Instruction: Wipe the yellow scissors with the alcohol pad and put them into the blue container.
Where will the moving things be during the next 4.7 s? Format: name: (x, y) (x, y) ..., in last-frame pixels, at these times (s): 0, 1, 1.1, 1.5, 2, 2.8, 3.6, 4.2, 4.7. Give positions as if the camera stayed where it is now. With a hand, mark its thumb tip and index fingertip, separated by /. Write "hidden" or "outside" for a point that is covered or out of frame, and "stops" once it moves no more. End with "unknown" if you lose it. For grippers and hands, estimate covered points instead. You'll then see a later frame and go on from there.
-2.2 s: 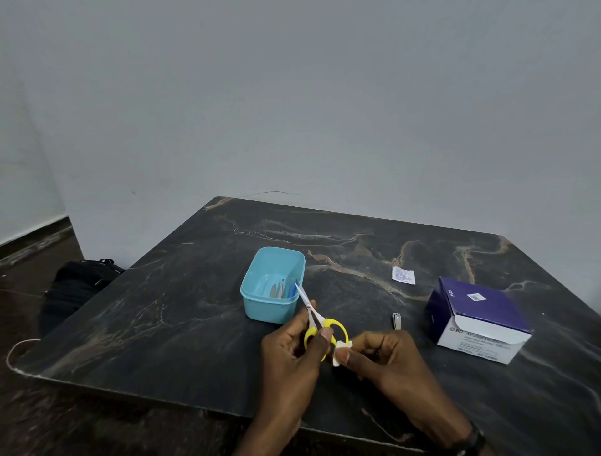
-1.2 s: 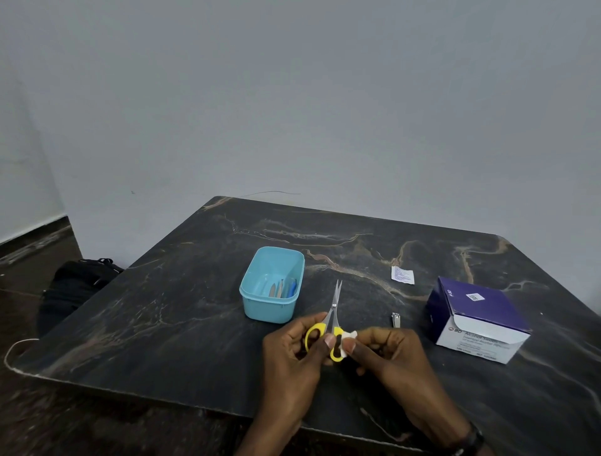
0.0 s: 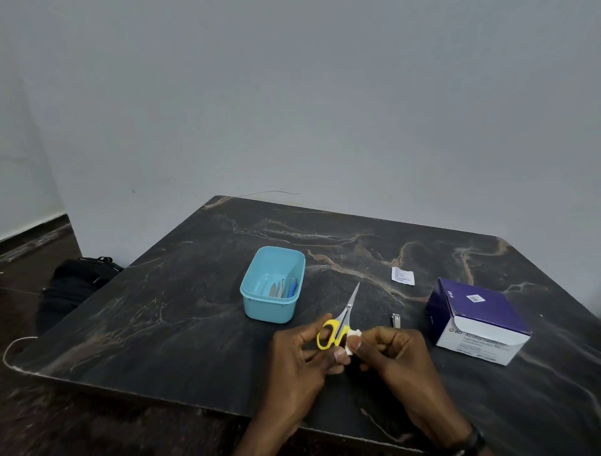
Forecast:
yellow-handled scissors: (340, 324) (348, 340) (351, 340) (350, 341) (351, 342) (322, 321) (318, 327) (323, 330) (323, 330)
white alcohol pad: (352, 338) (360, 326) (366, 323) (369, 320) (376, 316) (358, 333) (337, 358) (337, 360) (333, 368)
left hand: (345, 351)/(339, 316) (349, 355)/(350, 327) (352, 356)/(352, 329) (351, 358)/(350, 332) (350, 360)/(350, 333) (313, 321)/(298, 296) (315, 319)/(316, 307) (320, 322)/(324, 312) (320, 322)/(320, 316)
right hand: (348, 337)/(343, 348) (358, 326)/(349, 336) (364, 323)/(355, 328) (367, 322)/(356, 327) (374, 317)/(362, 323) (359, 332)/(350, 341) (338, 353)/(331, 364) (334, 355)/(331, 365) (329, 361)/(330, 377)

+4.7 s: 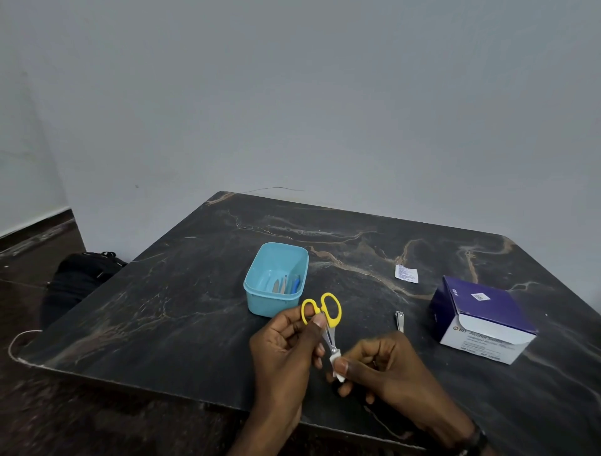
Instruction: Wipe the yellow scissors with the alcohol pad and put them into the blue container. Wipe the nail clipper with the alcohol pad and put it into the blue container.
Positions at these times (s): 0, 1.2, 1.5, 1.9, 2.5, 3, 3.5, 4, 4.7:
yellow-handled scissors: (327, 326) (313, 306) (272, 222) (291, 262) (290, 275) (288, 281) stops
white alcohol pad: (336, 365) (337, 379) (337, 371) (337, 370) (339, 367) (338, 368) (342, 381) (340, 362) hidden
metal nail clipper: (399, 322) (399, 322) (399, 322) (399, 322) (399, 322) (399, 322) (386, 308) (373, 295) (356, 316)
left hand: (324, 319)/(324, 312) (304, 296)/(300, 287) (265, 208)/(260, 199) (293, 243)/(288, 238) (296, 249)/(277, 238) (387, 299)/(370, 291) (405, 311)/(394, 288) (366, 286)/(370, 278) (362, 312)/(353, 315)
right hand: (332, 357)/(333, 374) (332, 371)/(337, 382) (331, 361)/(337, 379) (331, 352)/(330, 370) (332, 350)/(333, 369) (333, 354)/(334, 374) (340, 358)/(332, 361) (337, 351)/(340, 364) (353, 331)/(354, 339)

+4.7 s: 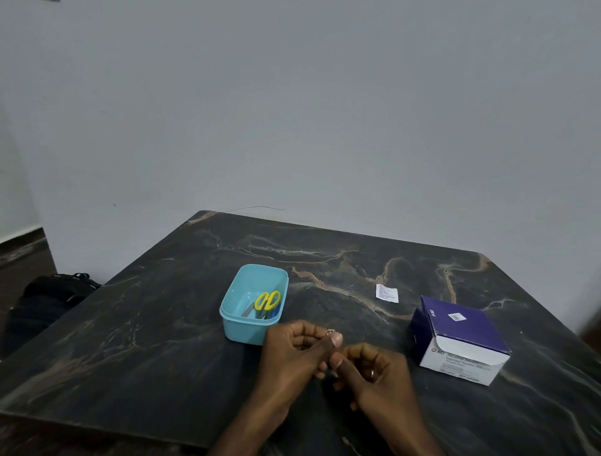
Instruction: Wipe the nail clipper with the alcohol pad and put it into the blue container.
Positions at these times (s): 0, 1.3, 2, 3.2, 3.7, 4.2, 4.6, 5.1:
white alcohol pad: hidden (358, 363) (354, 346) (351, 343) (348, 344) stops
metal nail clipper: (332, 342) (345, 355) (336, 355) (340, 361) (339, 361) (341, 355) (342, 362) (341, 361)
left hand: (340, 336)/(331, 339) (341, 356)/(344, 374) (335, 353)/(352, 344) (342, 362)/(355, 365) stops
right hand: (331, 356)/(331, 365) (356, 340)/(350, 358) (356, 344)/(359, 333) (343, 350)/(359, 325) (340, 355)/(355, 328) (344, 351)/(337, 356) (346, 345)/(340, 344) (348, 346)/(339, 353)

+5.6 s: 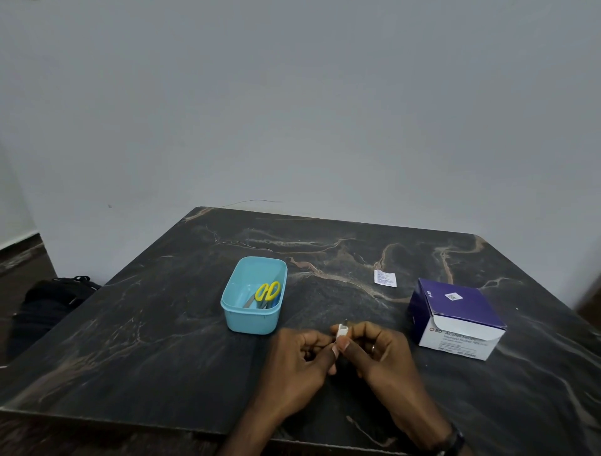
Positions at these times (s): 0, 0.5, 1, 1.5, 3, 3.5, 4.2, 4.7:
metal nail clipper: (337, 342) (335, 341) (336, 342) (323, 317) (337, 332) stops
left hand: (341, 343)/(345, 355) (341, 338)/(342, 351) (338, 341)/(342, 353) (324, 323)/(328, 328) (337, 344)/(344, 334) (340, 346)/(343, 339) (341, 346)/(345, 326) (340, 347)/(342, 319)
right hand: (338, 338)/(334, 337) (337, 340)/(334, 342) (340, 335)/(337, 336) (338, 335)/(337, 343) (344, 330)/(336, 335) (344, 333)/(338, 337) (347, 330)/(339, 333) (340, 335)/(332, 337)

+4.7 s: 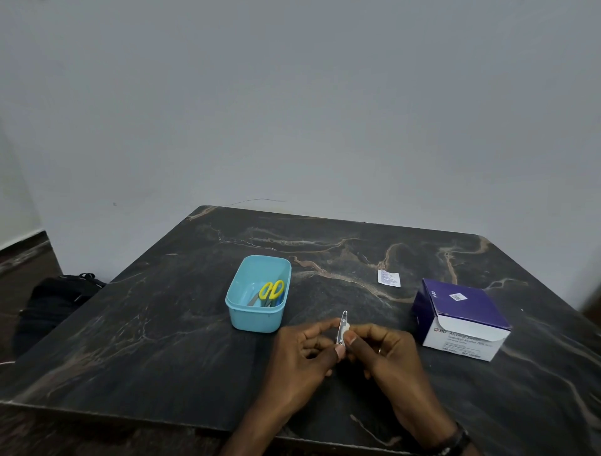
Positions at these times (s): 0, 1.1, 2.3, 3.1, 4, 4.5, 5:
white alcohol pad: (346, 330) (346, 330) (359, 322) (353, 325) (356, 331) (347, 331) (336, 340)
metal nail clipper: (342, 333) (344, 335) (350, 344) (348, 343) (341, 327) (332, 320) (324, 324)
left hand: (344, 347)/(347, 318) (343, 348)/(347, 318) (345, 352)/(352, 314) (342, 350)/(349, 314) (331, 326)/(321, 306) (332, 320)/(315, 295) (319, 317)/(315, 300)
right hand: (345, 334)/(337, 336) (342, 332)/(338, 354) (354, 324)/(348, 340) (349, 326)/(345, 344) (355, 325)/(352, 344) (347, 329)/(341, 340) (337, 338)/(330, 350)

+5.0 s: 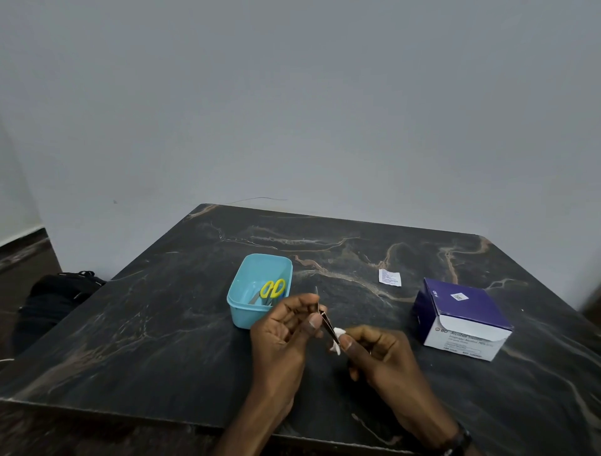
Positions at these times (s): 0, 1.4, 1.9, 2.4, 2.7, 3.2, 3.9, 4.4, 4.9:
white alcohol pad: (338, 339) (334, 348) (334, 350) (343, 330) (340, 330) (341, 332) (343, 335) (345, 330) (343, 338)
metal nail clipper: (327, 322) (340, 328) (338, 328) (334, 322) (337, 330) (330, 338) (318, 333) (326, 339) (333, 337)
left hand: (322, 316)/(317, 298) (336, 331)/(338, 320) (335, 330)/(336, 318) (334, 329)/(331, 317) (334, 331)/(332, 317) (330, 329)/(322, 296) (322, 324)/(323, 317) (332, 335)/(335, 319) (320, 345)/(337, 319)
right hand: (340, 337)/(332, 349) (336, 341)/(327, 356) (334, 341)/(328, 359) (345, 332)/(338, 344) (342, 332)/(333, 344) (337, 344)/(331, 357) (346, 332)/(338, 345) (349, 330)/(342, 335) (344, 334)/(339, 346)

